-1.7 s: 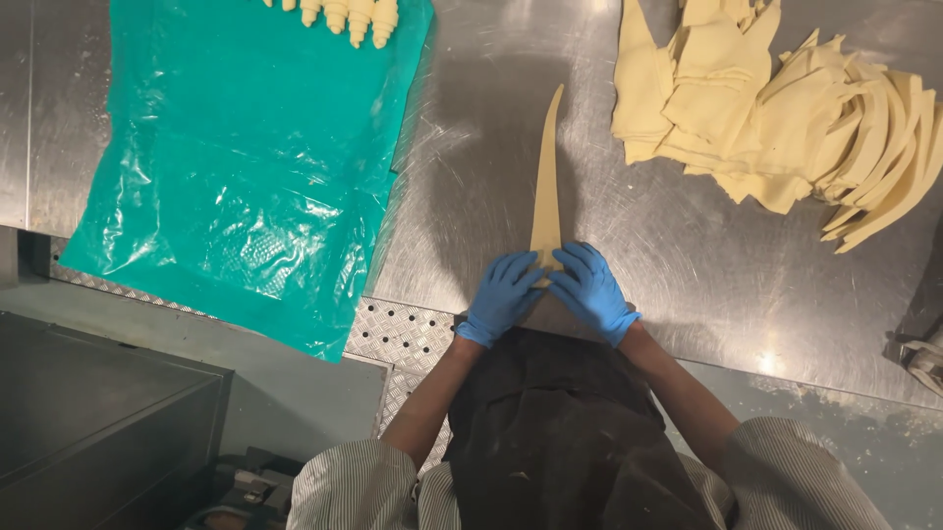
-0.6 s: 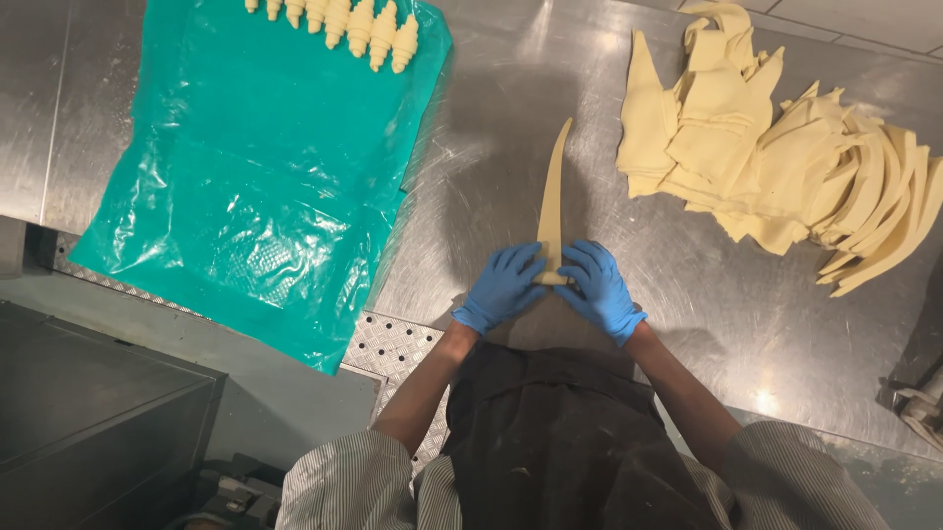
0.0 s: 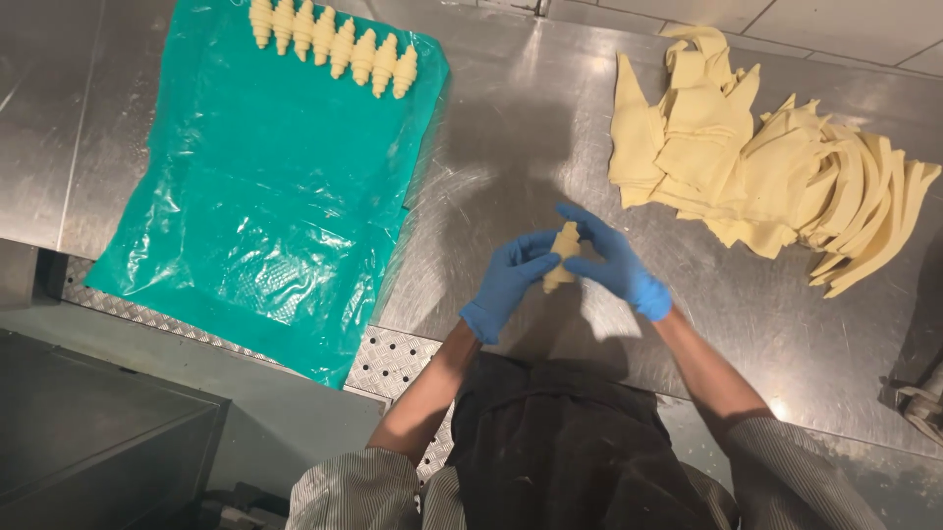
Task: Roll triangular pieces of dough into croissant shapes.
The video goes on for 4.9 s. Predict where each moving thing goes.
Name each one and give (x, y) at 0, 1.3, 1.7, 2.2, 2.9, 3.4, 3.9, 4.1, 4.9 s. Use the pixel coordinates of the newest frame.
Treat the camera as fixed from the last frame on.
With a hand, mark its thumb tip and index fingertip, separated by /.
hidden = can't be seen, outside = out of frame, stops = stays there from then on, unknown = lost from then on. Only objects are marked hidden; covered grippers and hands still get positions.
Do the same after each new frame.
dough triangle for a croissant: (561, 256) (603, 287) (600, 288) (601, 284) stops
left hand: (550, 259)/(556, 238) (585, 291)/(599, 271) (589, 295)/(605, 276) (589, 292)/(608, 267) (589, 295)/(605, 267) (591, 300)/(606, 266) (587, 295)/(598, 258) (587, 299)/(604, 265) (589, 288)/(601, 258)
right hand: (566, 267)/(564, 210) (628, 295)/(618, 236) (620, 297)/(610, 238) (624, 294)/(618, 233) (621, 289)/(616, 230) (624, 287)/(619, 231) (624, 282)/(621, 232) (621, 278)/(620, 229) (622, 273)/(624, 228)

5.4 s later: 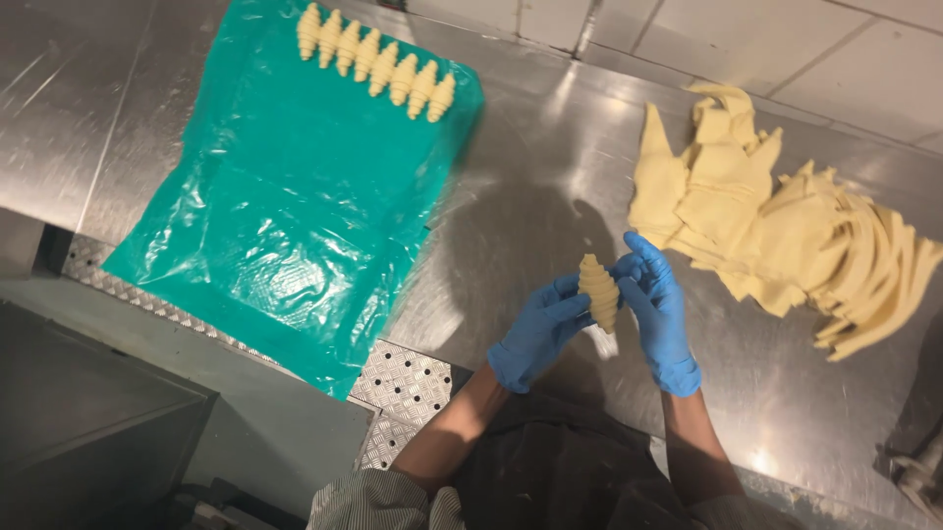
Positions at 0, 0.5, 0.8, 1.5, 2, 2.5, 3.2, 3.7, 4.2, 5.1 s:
dough triangle for a croissant: (598, 291) (412, 177) (261, 32) (290, 26) (273, 12) stops
dough triangle for a croissant: hidden hidden hidden hidden hidden hidden outside (755, 319) (729, 319) (724, 316)
flat dough triangle: hidden hidden hidden hidden hidden hidden outside (759, 322) (731, 325) (725, 319)
left hand: (582, 295)/(601, 273) (394, 174)/(403, 169) (269, 33)/(259, 28) (296, 34)/(281, 19) (390, 141)/(382, 112) (589, 361)/(597, 314) (710, 356)/(708, 331) (743, 342)/(751, 322) (707, 344)/(716, 320) (707, 342)/(721, 320)
right hand: (618, 281)/(626, 237) (536, 211)/(540, 188) (566, 218)/(568, 204) (596, 233)/(598, 220) (686, 328)/(692, 321) (899, 288)/(918, 286) outside (764, 362)/(793, 336) (735, 359)/(771, 328) (731, 352)/(748, 325)

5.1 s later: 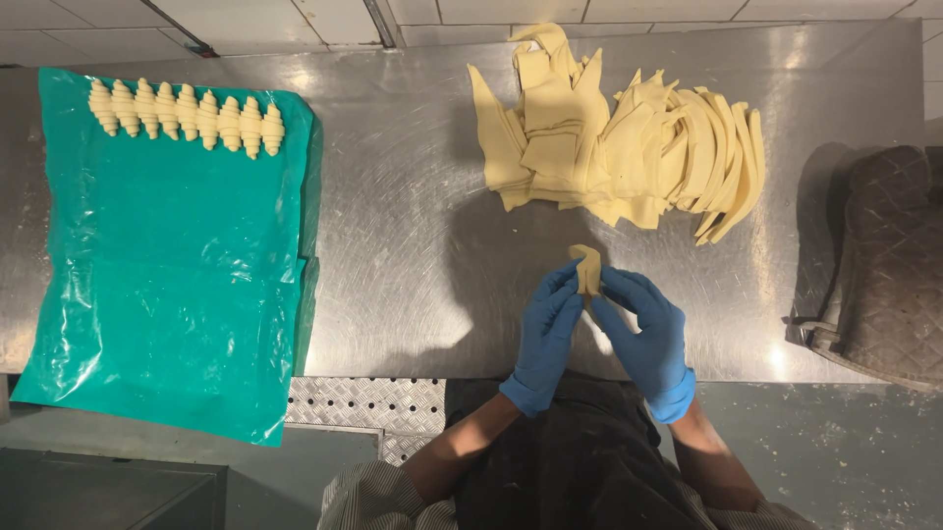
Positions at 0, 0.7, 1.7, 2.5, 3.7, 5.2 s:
dough triangle for a croissant: (584, 271) (552, 287) (507, 311) (483, 295) (470, 258) (485, 261)
flat dough triangle: (592, 271) (653, 247) (683, 126) stops
left hand: (578, 301)/(585, 274) (516, 299)/(528, 288) (502, 330)/(492, 312) (506, 394)/(491, 361) (515, 372)/(498, 325) (510, 368)/(474, 322)
right hand: (597, 304)/(604, 273) (717, 230)/(703, 227) (533, 301)/(519, 284) (479, 255)/(470, 254) (445, 174)/(440, 181) (513, 359)/(523, 318)

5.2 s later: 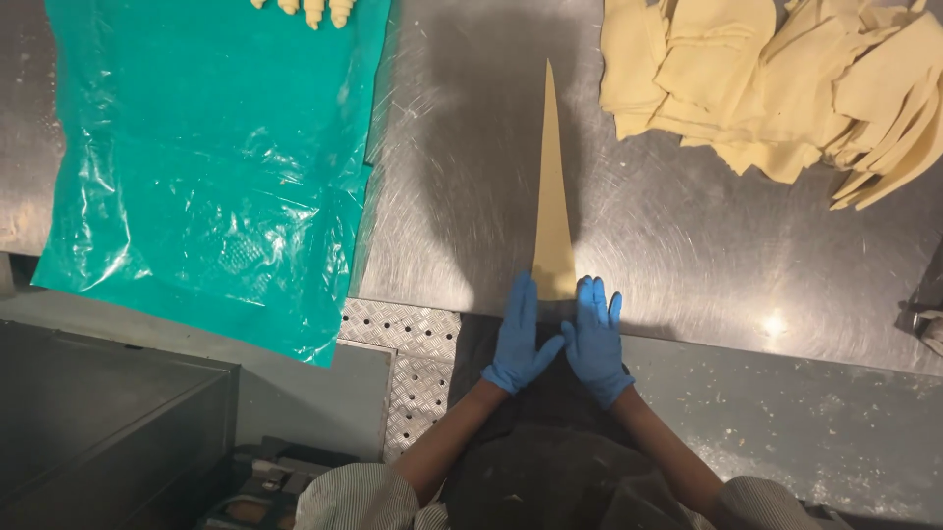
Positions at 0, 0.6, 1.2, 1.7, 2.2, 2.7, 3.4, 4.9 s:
dough triangle for a croissant: (553, 213) (554, 213) (554, 210) (551, 196) (547, 198) (549, 195) (568, 209) (565, 281)
left hand: (566, 336)/(532, 282) (566, 355)/(551, 300) (565, 348)/(549, 289) (562, 303)/(545, 251) (543, 268)/(546, 246) (545, 254)/(545, 224) (560, 223)/(558, 183) (551, 290)/(568, 263)
right hand: (565, 324)/(585, 283) (550, 338)/(560, 300) (552, 330)/(559, 290) (558, 285)/(557, 258) (558, 267)/(560, 252) (560, 257)/(563, 234) (559, 233)/(600, 157) (571, 287)/(574, 220)

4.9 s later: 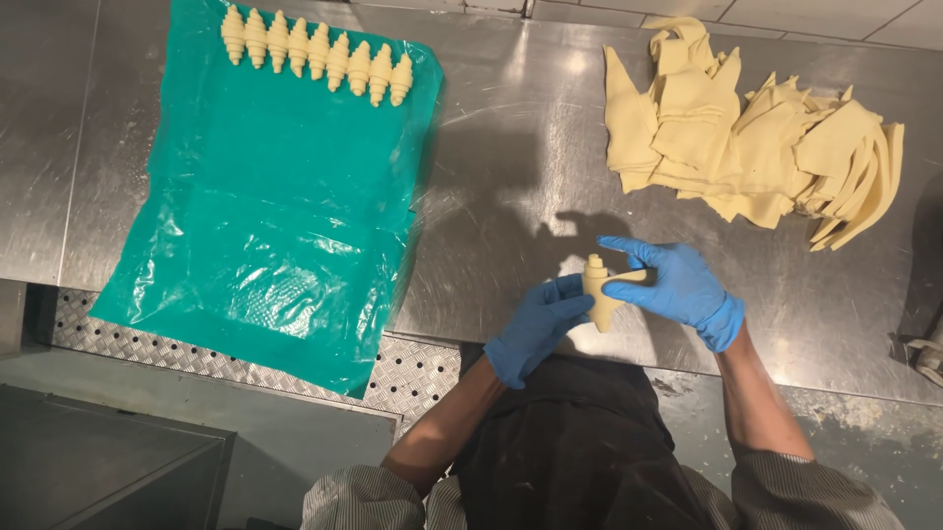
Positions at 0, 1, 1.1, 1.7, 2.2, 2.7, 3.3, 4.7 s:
dough triangle for a croissant: (598, 291) (603, 289) (600, 287) (604, 277) (601, 279) (606, 279) (608, 258) (372, 89)
left hand: (587, 300)/(597, 280) (589, 298)/(601, 279) (591, 297)/(602, 277) (589, 287)/(599, 270) (591, 286)/(602, 267) (593, 287)/(603, 263) (590, 270)/(604, 247) (394, 123)/(376, 101)
right hand: (606, 293)/(605, 238) (615, 297)/(617, 245) (612, 298)/(613, 247) (627, 287)/(623, 236) (627, 282)/(624, 237) (627, 278)/(623, 236) (624, 251)/(618, 215) (546, 238)/(555, 207)

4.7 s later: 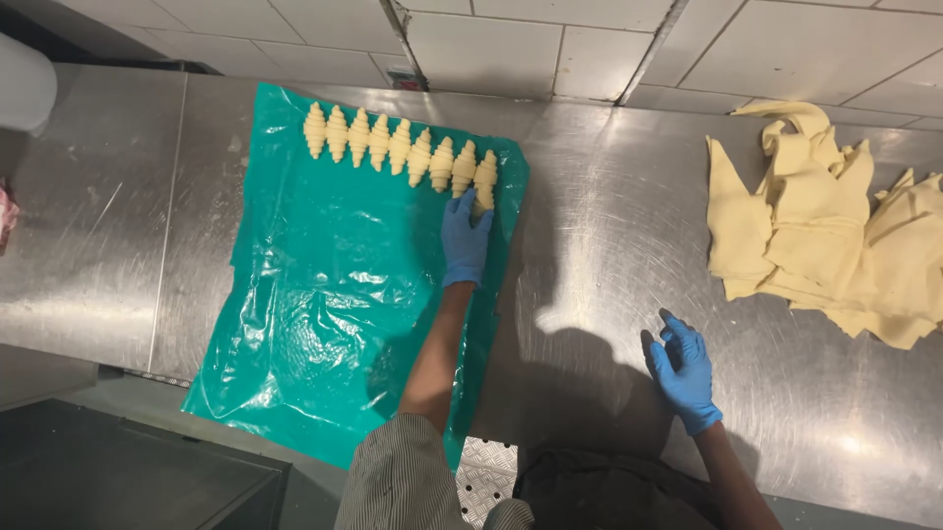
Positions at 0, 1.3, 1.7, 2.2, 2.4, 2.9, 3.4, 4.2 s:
dough triangle for a croissant: (483, 203) (595, 237) stops
dough triangle for a croissant: hidden outside (934, 419) (921, 445) (888, 443) (901, 465) (853, 429) (787, 412)
flat dough triangle: hidden outside outside outside (942, 466) outside (914, 448) outside
left hand: (491, 213)/(474, 190) (753, 407)/(755, 392) (924, 421)/(921, 422) (928, 486)/(931, 463) (884, 457)/(880, 463) (907, 472)/(912, 463) (853, 440)/(845, 414) (765, 414)/(761, 388)
right hand: (653, 347)/(665, 314) outside outside (913, 463)/(919, 432) (909, 476)/(928, 449) (922, 467)/(912, 446) (908, 439)/(891, 425) outside

